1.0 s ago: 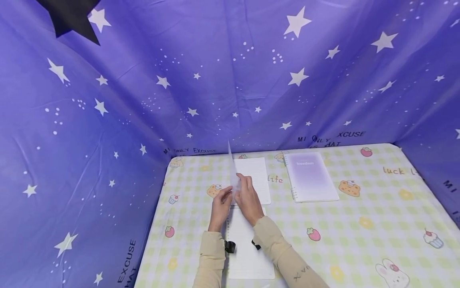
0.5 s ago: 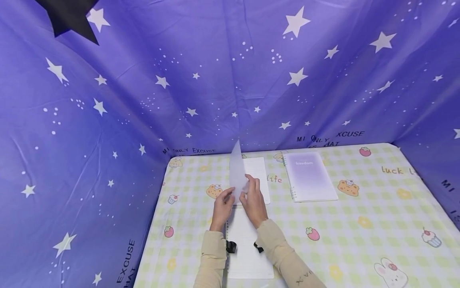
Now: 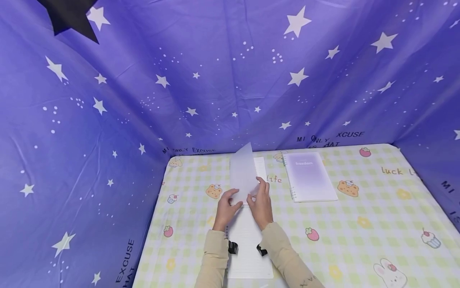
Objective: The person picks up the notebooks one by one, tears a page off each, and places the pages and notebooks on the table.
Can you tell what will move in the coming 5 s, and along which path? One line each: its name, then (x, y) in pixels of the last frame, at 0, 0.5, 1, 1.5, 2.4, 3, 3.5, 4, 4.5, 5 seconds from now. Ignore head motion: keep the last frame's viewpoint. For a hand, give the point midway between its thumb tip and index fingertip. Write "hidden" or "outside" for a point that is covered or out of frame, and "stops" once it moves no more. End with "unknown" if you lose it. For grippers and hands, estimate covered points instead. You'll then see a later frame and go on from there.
left hand: (247, 196) (250, 199) (250, 201) (252, 201) (283, 199) (296, 198) (310, 197) (312, 196) stops
right hand: (260, 186) (265, 190) (268, 194) (270, 197) (301, 188) (324, 189) (330, 191) (330, 190) (333, 189) (336, 186)

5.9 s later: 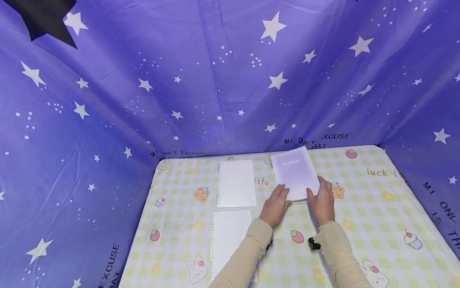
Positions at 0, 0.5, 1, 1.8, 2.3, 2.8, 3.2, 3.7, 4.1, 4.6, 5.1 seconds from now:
purple spiral notebook: (295, 174) (293, 173) (290, 174) (291, 176) (288, 177) (281, 177) (278, 178) (276, 179) stops
left hand: (296, 195) (295, 194) (295, 192) (286, 186) (279, 179) (264, 176) (256, 182) (250, 189) (249, 194) (252, 192) (269, 192)
right hand: (321, 183) (315, 179) (306, 178) (290, 183) (282, 188) (278, 194) (275, 197) (274, 200) (274, 203) (273, 200) (281, 180)

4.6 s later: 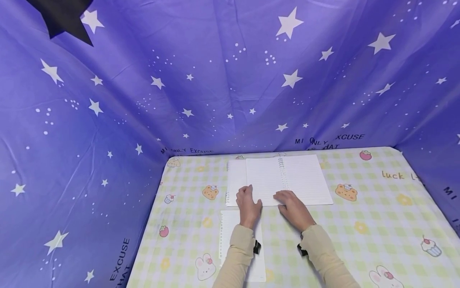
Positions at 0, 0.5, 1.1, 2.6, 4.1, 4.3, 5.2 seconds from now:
white lined notebook page: (307, 179) (307, 179) (307, 179) (293, 172) (301, 175) (300, 173) (297, 174)
left hand: (262, 192) (279, 193) unknown
right hand: (283, 201) (292, 180) (294, 171) (297, 163) (313, 173) (311, 177) (299, 187)

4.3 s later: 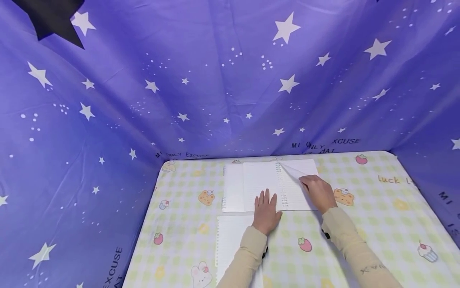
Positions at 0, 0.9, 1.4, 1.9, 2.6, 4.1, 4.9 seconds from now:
white lined notebook page: (298, 181) (299, 181) (298, 181) (297, 184) (293, 191) (300, 208) (303, 214)
right hand: (308, 181) (296, 192) (294, 195) (293, 198) (293, 206) (319, 223) (320, 236)

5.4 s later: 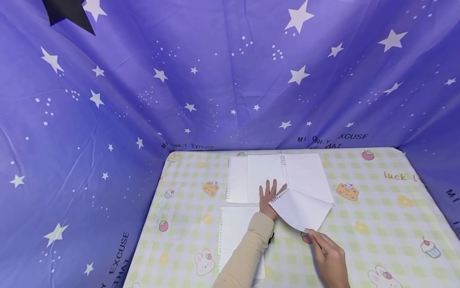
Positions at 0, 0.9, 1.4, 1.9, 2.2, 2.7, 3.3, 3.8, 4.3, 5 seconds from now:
white lined notebook page: (303, 210) (305, 225) (302, 231) (299, 238) (297, 242) (298, 242) (304, 229) (304, 231) (302, 238) (307, 245)
left hand: (294, 193) (292, 192) (294, 194) (294, 194) (295, 194) (288, 200) (287, 221) (291, 229) (292, 238) (297, 247)
right hand: (317, 235) (314, 248) unknown

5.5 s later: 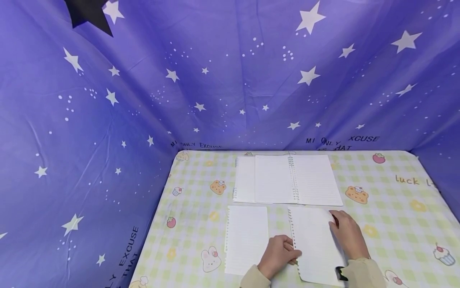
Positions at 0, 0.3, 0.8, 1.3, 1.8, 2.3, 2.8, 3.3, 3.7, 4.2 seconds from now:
left hand: (305, 250) (300, 242) (281, 216) (270, 198) (266, 195) (264, 194) (263, 191) (265, 189) (268, 185) (270, 180)
right hand: (338, 219) (341, 217) (327, 207) (304, 200) (297, 199) (297, 198) (297, 199) (286, 196) (275, 191) (277, 189)

